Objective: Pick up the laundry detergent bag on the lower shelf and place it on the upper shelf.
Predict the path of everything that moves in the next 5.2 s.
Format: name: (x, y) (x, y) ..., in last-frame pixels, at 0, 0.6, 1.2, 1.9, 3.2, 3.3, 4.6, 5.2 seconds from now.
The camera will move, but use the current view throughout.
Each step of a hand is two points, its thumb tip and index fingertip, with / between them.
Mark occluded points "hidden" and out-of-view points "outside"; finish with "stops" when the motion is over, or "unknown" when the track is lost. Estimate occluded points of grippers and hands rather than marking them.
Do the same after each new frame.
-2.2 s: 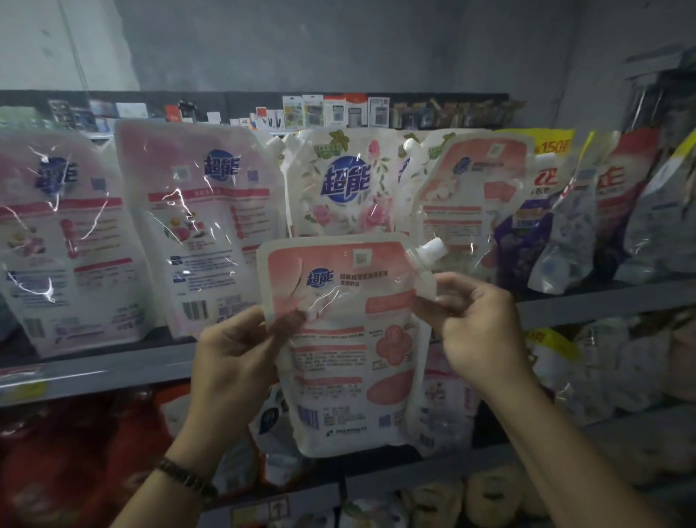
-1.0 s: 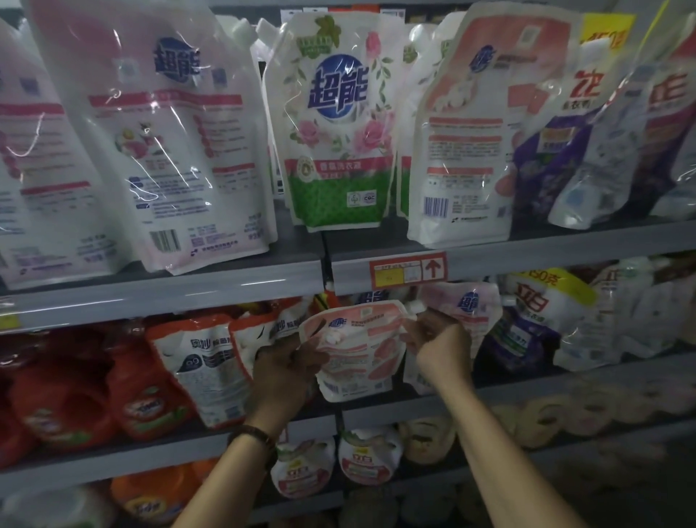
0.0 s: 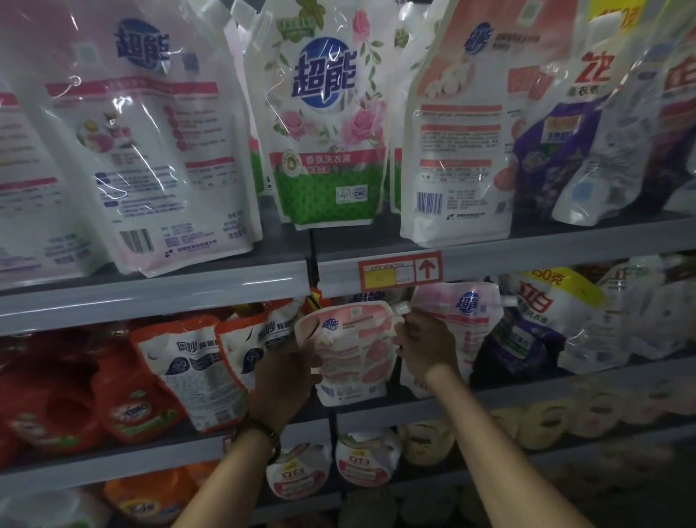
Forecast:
pink and white detergent pouch: (459, 324) (459, 324) (459, 324) (474, 335) (496, 347) (494, 346) (318, 92) (298, 89)
left hand: (314, 354)/(307, 350) (348, 356)/(342, 365) (429, 358)/(421, 342) (431, 361)/(423, 347) (433, 335)/(440, 335) (427, 336)/(435, 326) (234, 72)/(244, 68) (225, 63)/(236, 69)
right hand: (399, 323)/(397, 336) (432, 330)/(431, 325) (495, 313)/(503, 315) (489, 311)/(488, 313) (532, 300)/(524, 308) (530, 294)/(524, 302) outside outside/(372, 17)

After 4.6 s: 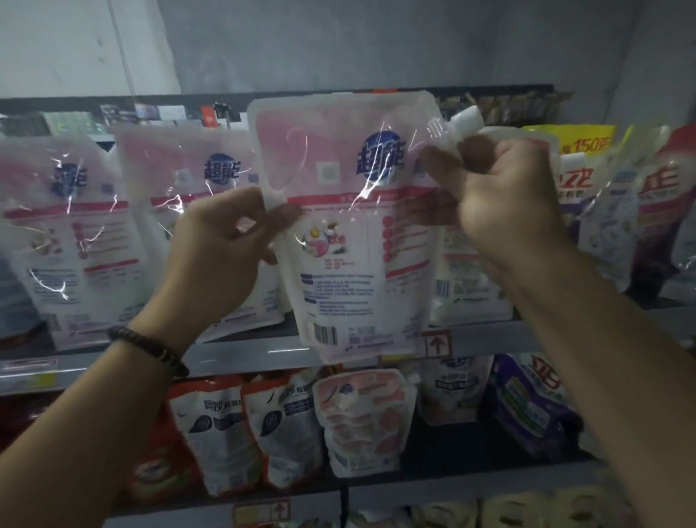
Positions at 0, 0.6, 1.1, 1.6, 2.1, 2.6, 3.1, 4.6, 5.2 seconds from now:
pink and white detergent pouch: (353, 229) (337, 211) (338, 226) stops
peach and white detergent pouch: (473, 272) (473, 272) (473, 272) (473, 272) (473, 272) (473, 272) (493, 225) (533, 251) (517, 367)
left hand: (293, 207)/(299, 202) (282, 189)/(290, 192) (288, 200)/(295, 214) (293, 202)/(274, 194) (373, 215)/(362, 212) (439, 215)/(423, 186) (441, 209)/(432, 217) (448, 223)/(448, 241) (447, 338)/(451, 355)
right hand: (418, 148)/(418, 161) (390, 150)/(391, 158) (382, 185)/(383, 174) (390, 197)/(418, 152) (473, 200)/(467, 199) (540, 199)/(556, 187) (531, 204)/(563, 178) (644, 197)/(634, 201) (613, 316)/(603, 312)

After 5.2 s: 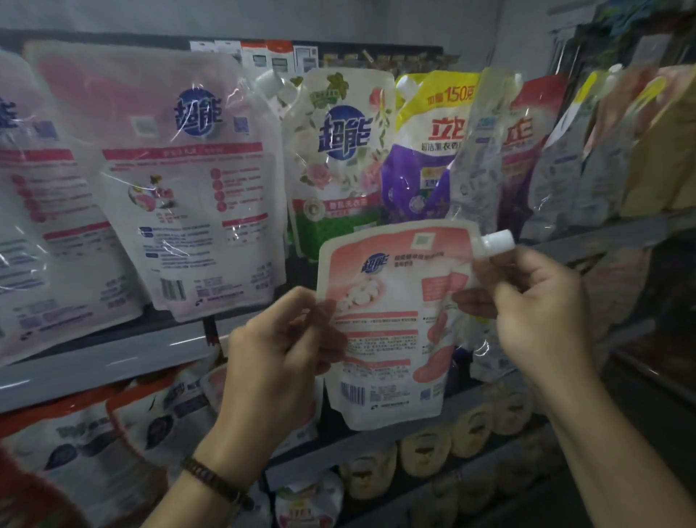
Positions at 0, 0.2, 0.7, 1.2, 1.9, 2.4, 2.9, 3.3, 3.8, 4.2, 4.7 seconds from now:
peach and white detergent pouch: (397, 323) (397, 348) (380, 370) (381, 368) (376, 366) stops
left hand: (326, 305)/(332, 323) (330, 332)/(337, 346) (328, 372)/(345, 363) (344, 366)/(354, 361) (344, 373)/(352, 372) (341, 382)/(348, 376) (274, 385)/(288, 392) (71, 415)/(93, 430) outside outside outside
right hand: (478, 259)/(470, 256) (471, 295)/(461, 289) (433, 335)/(427, 326) (424, 335)/(417, 333) (417, 339)/(413, 341) (411, 353)/(411, 340) (337, 350)/(336, 352) (156, 356)/(145, 365) outside outside outside

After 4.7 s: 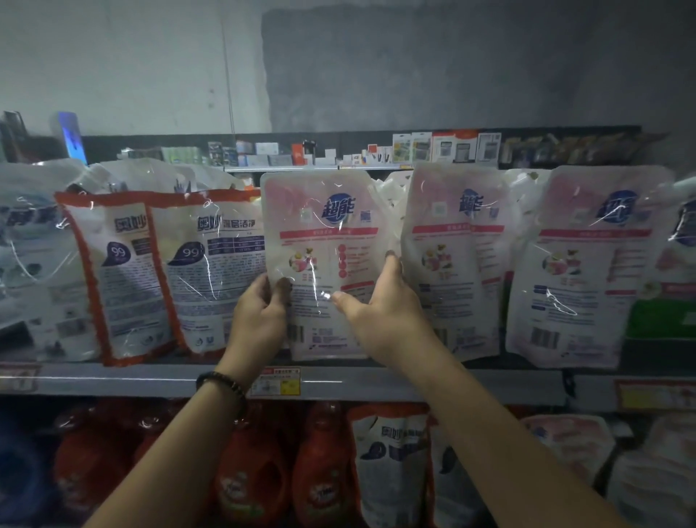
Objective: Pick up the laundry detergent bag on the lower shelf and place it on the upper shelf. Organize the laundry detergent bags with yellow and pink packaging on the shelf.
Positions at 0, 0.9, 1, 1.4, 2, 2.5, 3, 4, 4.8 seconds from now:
pink and white detergent pouch: (326, 263) (317, 263) (317, 260) (338, 247) (466, 254) (627, 261) outside (667, 269) (657, 280)
left hand: (288, 272)/(295, 275) (266, 276)/(280, 284) (266, 271)/(279, 280) (281, 254)/(292, 272) (423, 263)/(429, 272) (599, 272)/(586, 299) (692, 272)/outside (660, 284)/(670, 300) outside
right hand: (335, 288)/(383, 246) (376, 263)/(380, 263) (379, 260)/(382, 268) (417, 239)/(414, 246) (582, 241)/(578, 247) outside outside outside outside

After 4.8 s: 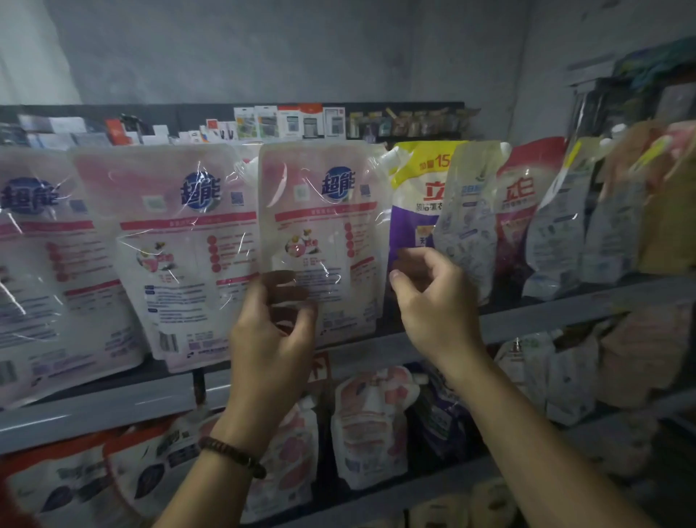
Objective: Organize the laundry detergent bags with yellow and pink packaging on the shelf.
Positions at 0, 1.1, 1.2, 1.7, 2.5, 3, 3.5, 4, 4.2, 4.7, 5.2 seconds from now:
white and pink pouch with red logo: (525, 370) (525, 370) (525, 370) (525, 370) (546, 380) (525, 386) (528, 387) (543, 384) (543, 389) (545, 401) (560, 401)
left hand: (308, 301)/(300, 281) (491, 399)/(492, 388) (507, 409)/(508, 396) (529, 399)/(525, 393) (539, 388)/(514, 362) (509, 378)/(502, 376) (509, 378)/(508, 386) (528, 378)/(531, 383) (530, 381)/(525, 387) (521, 387)/(505, 378) (543, 377)/(550, 374)
right hand: (397, 270)/(394, 256) (597, 396)/(588, 388) (610, 401)/(602, 394) (606, 407)/(608, 406) (593, 390)/(585, 388) (597, 407)/(600, 404) (594, 409)/(596, 414) (592, 405)/(601, 405) (587, 414)/(590, 411) (580, 392)/(577, 386) (586, 390)/(576, 391)

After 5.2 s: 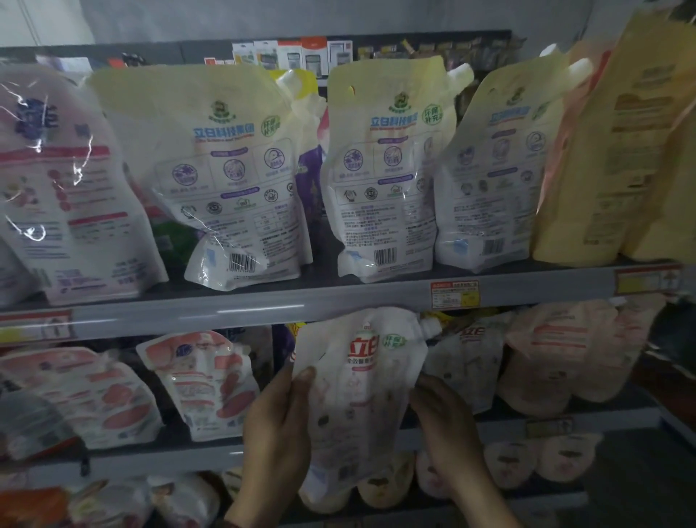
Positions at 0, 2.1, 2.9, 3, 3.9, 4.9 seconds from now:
white and pink pouch with red logo: (357, 397) (244, 186) (283, 184) (286, 184) (283, 186) (298, 172)
left hand: (305, 369)/(320, 368) (257, 248)/(193, 223) (292, 235)/(244, 210) (291, 234)/(245, 209) (277, 228)/(237, 207) (291, 223)/(261, 193)
right hand: (411, 390)/(396, 389) (344, 184)/(337, 178) (356, 119)/(373, 49) (344, 106)/(358, 14) (382, 111)/(378, 101) outside

